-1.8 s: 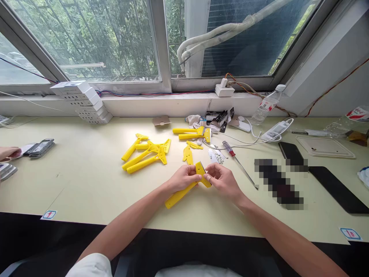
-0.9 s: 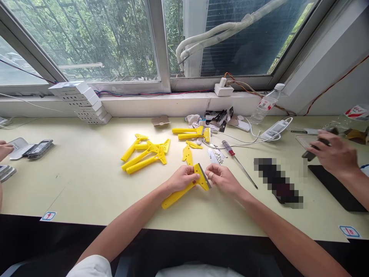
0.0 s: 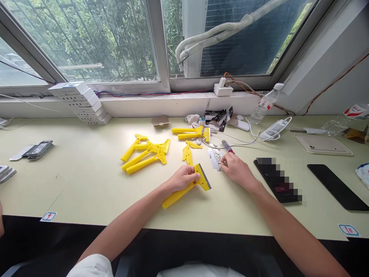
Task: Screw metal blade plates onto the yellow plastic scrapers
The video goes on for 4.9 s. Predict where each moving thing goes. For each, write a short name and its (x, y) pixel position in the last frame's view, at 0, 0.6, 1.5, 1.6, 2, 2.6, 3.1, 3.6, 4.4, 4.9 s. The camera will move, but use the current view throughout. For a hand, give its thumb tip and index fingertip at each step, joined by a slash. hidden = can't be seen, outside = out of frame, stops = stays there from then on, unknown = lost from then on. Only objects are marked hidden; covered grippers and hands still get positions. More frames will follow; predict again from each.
yellow plastic scraper with metal blade: (186, 187) (187, 189) (185, 187) (185, 187) (192, 178) (191, 170) (187, 175) (192, 185) (190, 190) (192, 188)
left hand: (203, 177)/(204, 181) (205, 179)/(197, 183) (203, 175)/(204, 177) (203, 174)/(202, 176) (197, 181)/(202, 164) (195, 176)/(199, 157) (196, 173)/(195, 168) (205, 183)/(208, 176) (206, 188)/(209, 177) (202, 193)/(203, 189)
right hand: (224, 164)/(224, 165) (203, 175)/(203, 178) (201, 182)/(205, 182) (200, 182)/(205, 182) (203, 175)/(210, 176) (221, 161)/(222, 163) (225, 163)/(224, 166) (212, 175)/(210, 177) (210, 182)/(209, 185) (211, 169)/(210, 175)

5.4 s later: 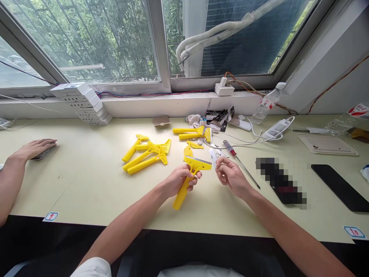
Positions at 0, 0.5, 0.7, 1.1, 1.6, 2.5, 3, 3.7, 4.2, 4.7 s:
yellow plastic scraper with metal blade: (188, 180) (182, 169) (184, 173) (186, 178) (186, 178) stops
left hand: (194, 178)/(198, 172) (193, 170)/(191, 165) (199, 177)/(195, 173) (201, 183)/(201, 180) (203, 183)/(201, 179) (202, 180)/(204, 177) (201, 180)/(204, 178) (201, 180)/(202, 179) (198, 180)/(201, 179) (197, 180)/(200, 178)
right hand: (217, 168)/(219, 168) (211, 173)/(209, 174) (212, 170)/(209, 173) (209, 185)/(209, 180) (212, 181)/(209, 184) (213, 178)/(210, 181) (213, 179)/(211, 181) (209, 181)/(207, 183) (207, 180)/(206, 184) (208, 183)/(205, 185)

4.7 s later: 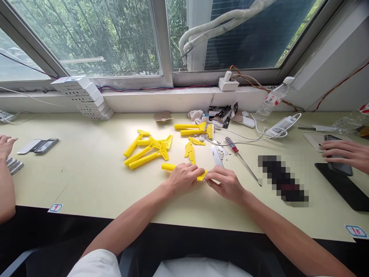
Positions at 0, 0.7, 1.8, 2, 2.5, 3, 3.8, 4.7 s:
left hand: (198, 177)/(201, 174) (201, 176)/(201, 174) (196, 178)/(201, 175) (196, 177)/(201, 174) (196, 179)/(201, 177) (199, 179)/(205, 177) (195, 159)/(193, 163) (197, 171)/(201, 169)
right hand: (209, 179)/(206, 182) (207, 180)/(206, 183) (207, 180)/(207, 185) (207, 179)/(206, 184) (208, 183)/(207, 187) (210, 184)/(207, 189) (217, 175)/(211, 172) (206, 172)/(208, 180)

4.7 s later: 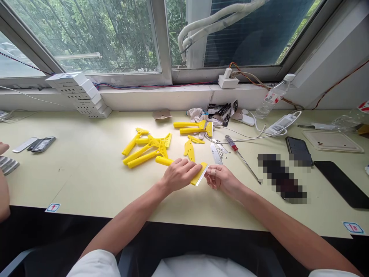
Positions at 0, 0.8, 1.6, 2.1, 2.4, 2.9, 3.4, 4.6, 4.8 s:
yellow plastic scraper with metal blade: (184, 168) (184, 170) (184, 169) (185, 170) (187, 167) (188, 175) (187, 174) (187, 180) (187, 181)
left hand: (196, 170)/(200, 168) (196, 171)/(200, 170) (196, 171)/(202, 170) (196, 173)/(201, 167) (195, 161)/(196, 159) (204, 168)/(201, 171) (202, 170)/(200, 173) (205, 177)/(202, 178) (205, 179)/(201, 181)
right hand: (206, 171)/(207, 179) (204, 172)/(210, 179) (206, 172)/(212, 178) (210, 168)/(207, 169) (209, 169)/(206, 166) (213, 167)/(213, 166) (210, 172)/(209, 171) (206, 173)/(206, 175) (206, 174)/(208, 173)

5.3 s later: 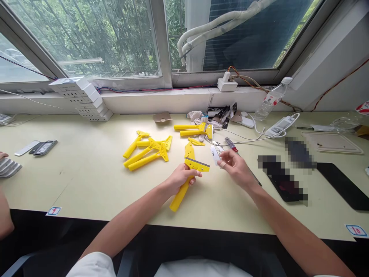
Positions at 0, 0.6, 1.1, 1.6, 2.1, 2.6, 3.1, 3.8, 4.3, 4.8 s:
screwdriver with clear and red handle: (240, 159) (261, 146) (252, 156) (249, 161) (248, 162) (245, 169) (229, 155) (217, 146) (217, 148) (217, 151)
left hand: (203, 174)/(202, 173) (199, 170)/(198, 168) stops
right hand: (218, 161)/(220, 158) (256, 147)/(254, 141) (257, 150)/(261, 146) (246, 159)/(255, 158) (243, 162)/(253, 159) (237, 170)/(248, 167) (223, 160)/(232, 146) (221, 143)/(212, 130) (225, 146)/(210, 136) (226, 150)/(210, 139)

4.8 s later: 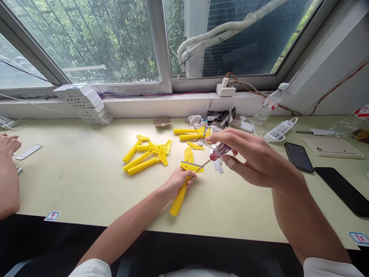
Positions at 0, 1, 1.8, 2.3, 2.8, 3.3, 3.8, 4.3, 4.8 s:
screwdriver with clear and red handle: (213, 158) (215, 160) (218, 158) (219, 158) (218, 158) (221, 161) (220, 158) stops
right hand: (223, 156)/(207, 145) (219, 161)/(217, 155) (223, 157)/(220, 153) (223, 157)/(218, 153) (226, 158)/(220, 154) (231, 160)/(229, 159) (229, 157)/(227, 156) (232, 160)/(227, 155) (231, 156)/(225, 156)

